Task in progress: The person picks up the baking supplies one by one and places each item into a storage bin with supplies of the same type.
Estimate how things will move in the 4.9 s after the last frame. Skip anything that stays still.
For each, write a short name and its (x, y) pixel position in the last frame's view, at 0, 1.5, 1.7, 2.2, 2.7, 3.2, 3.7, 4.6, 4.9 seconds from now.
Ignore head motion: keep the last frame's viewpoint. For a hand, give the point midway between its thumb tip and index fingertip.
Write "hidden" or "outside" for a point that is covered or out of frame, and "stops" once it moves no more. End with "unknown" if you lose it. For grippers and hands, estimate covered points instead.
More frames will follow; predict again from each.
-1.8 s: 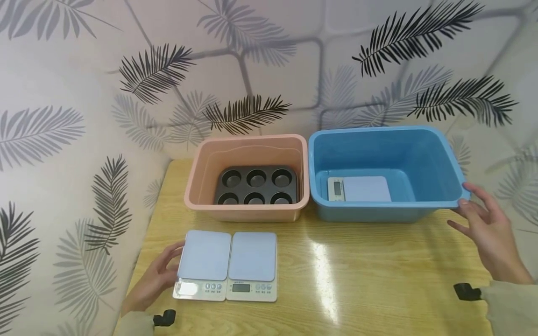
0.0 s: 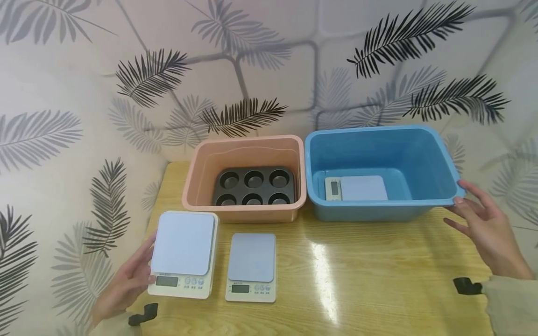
white digital kitchen scale: (183, 254) (265, 183) (277, 177) (308, 165) (336, 160) (361, 164) (361, 173) (352, 188) (346, 181)
left hand: (168, 248) (247, 167) (258, 160) (291, 144) (318, 140) (342, 143) (343, 151) (347, 168) (351, 166)

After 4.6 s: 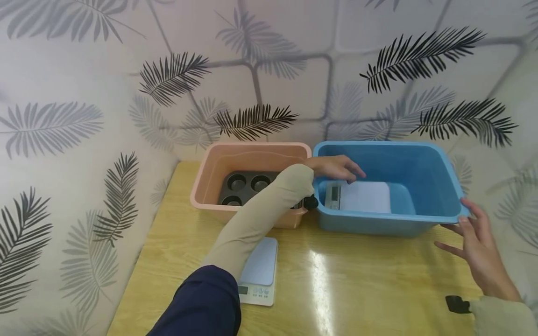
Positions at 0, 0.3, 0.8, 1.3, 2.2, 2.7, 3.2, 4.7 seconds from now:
left hand: (354, 178) (358, 176) (354, 165) (345, 169) (327, 194) (320, 211) (302, 227) (252, 252)

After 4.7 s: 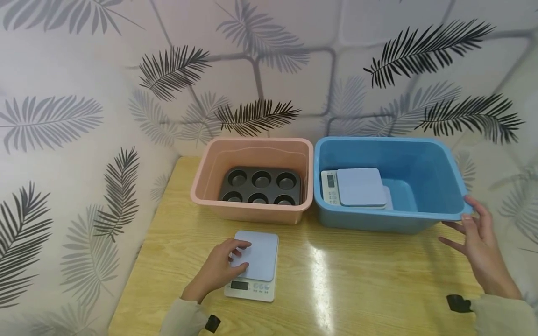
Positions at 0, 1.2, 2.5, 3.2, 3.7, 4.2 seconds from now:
white digital kitchen scale: (252, 266) (252, 266) (254, 263) (254, 264) (267, 265) (283, 259)
left hand: (253, 248) (240, 252) (235, 259) (235, 251) (245, 244) (257, 232)

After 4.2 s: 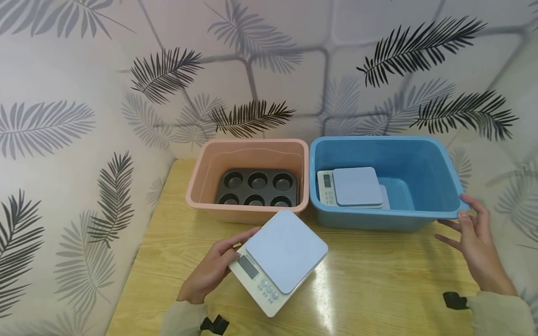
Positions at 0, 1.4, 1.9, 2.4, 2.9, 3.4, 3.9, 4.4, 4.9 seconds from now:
white digital kitchen scale: (278, 261) (332, 193) (348, 182) (353, 175) (357, 168) (356, 173) (353, 182) stops
left hand: (253, 234) (302, 171) (317, 158) (326, 148) (334, 141) (341, 146) (342, 159) (341, 158) (331, 157)

